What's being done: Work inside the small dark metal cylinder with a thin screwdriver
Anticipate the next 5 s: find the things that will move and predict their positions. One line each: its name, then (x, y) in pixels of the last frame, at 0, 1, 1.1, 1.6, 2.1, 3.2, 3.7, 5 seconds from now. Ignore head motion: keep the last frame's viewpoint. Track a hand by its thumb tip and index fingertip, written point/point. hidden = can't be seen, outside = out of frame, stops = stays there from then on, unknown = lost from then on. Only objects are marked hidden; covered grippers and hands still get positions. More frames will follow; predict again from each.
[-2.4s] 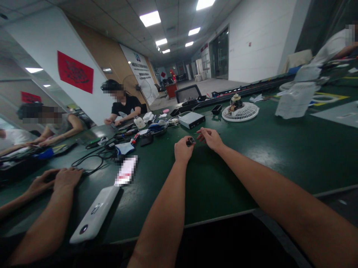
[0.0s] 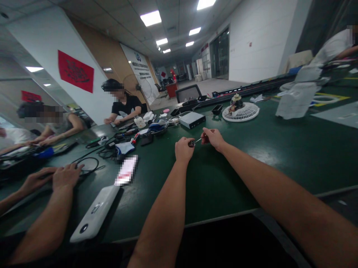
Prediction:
right hand: (202, 128)/(201, 137) (200, 128)/(200, 138) (200, 128)/(200, 138) (199, 128)/(200, 139) (201, 126)/(200, 138) (197, 146)/(200, 142) (198, 148)/(202, 141) (198, 142)/(204, 134)

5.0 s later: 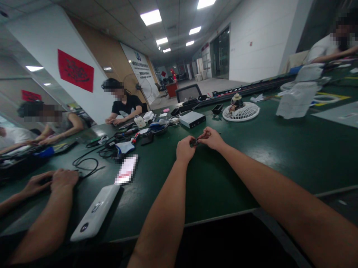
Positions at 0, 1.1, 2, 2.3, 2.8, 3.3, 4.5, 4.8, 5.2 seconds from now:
right hand: (198, 141)/(204, 134) (208, 121)/(206, 132) (206, 125)/(205, 134) (205, 124)/(204, 134) (206, 125)/(204, 134) (205, 124)/(204, 134) (204, 127)/(203, 135) stops

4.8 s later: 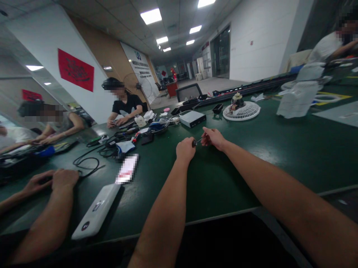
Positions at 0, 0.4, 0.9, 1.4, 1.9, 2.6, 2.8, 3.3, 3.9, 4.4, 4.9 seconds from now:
thin red-handled screwdriver: (204, 138) (204, 137) (203, 137) (210, 133) (203, 138) (205, 134) (204, 137) (205, 134) (205, 135) (205, 135) (206, 132)
tiny dark metal insert: hidden hidden hidden (202, 146) (199, 144) (202, 142) (200, 143) (199, 139) (199, 140) (198, 140) hidden
left hand: (193, 145)/(194, 143) (194, 145)/(195, 144) (193, 145)/(194, 143) (192, 145)/(193, 141) (194, 144)/(190, 141) (190, 143)/(188, 140) (191, 141)/(187, 140) (195, 144)/(192, 141) (198, 146)/(197, 141) (197, 144)/(195, 138) (194, 143)/(192, 138)
right hand: (203, 127)/(202, 136) (202, 126)/(203, 136) (201, 126)/(201, 135) (210, 119)/(209, 132) (199, 146)/(199, 142) (202, 140)/(202, 136) (200, 143)/(202, 139) (198, 140)/(202, 134) (198, 141)/(202, 136) (197, 140)/(201, 137) (207, 121)/(204, 131)

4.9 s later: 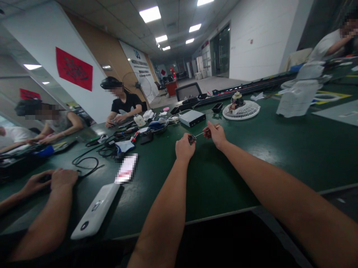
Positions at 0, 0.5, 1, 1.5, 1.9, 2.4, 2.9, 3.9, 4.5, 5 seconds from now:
right hand: (207, 120)/(204, 131) (205, 122)/(204, 132) (204, 125)/(203, 132) (200, 126)/(200, 131) (199, 134)/(199, 135) (201, 141)/(205, 137) (200, 140)/(205, 134) (199, 130)/(201, 134) (207, 121)/(204, 132) (207, 123)/(205, 133)

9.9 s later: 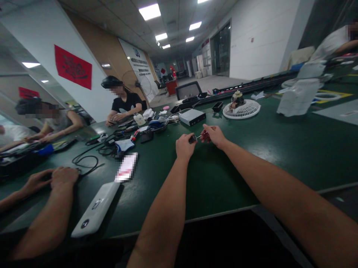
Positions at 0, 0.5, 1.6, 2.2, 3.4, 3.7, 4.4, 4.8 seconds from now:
right hand: (202, 124)/(202, 134) (202, 125)/(202, 134) (208, 119)/(208, 130) (205, 137)/(205, 137) (204, 138)/(205, 136) (204, 140)/(205, 138) (199, 139)/(202, 135) (199, 140)/(202, 137)

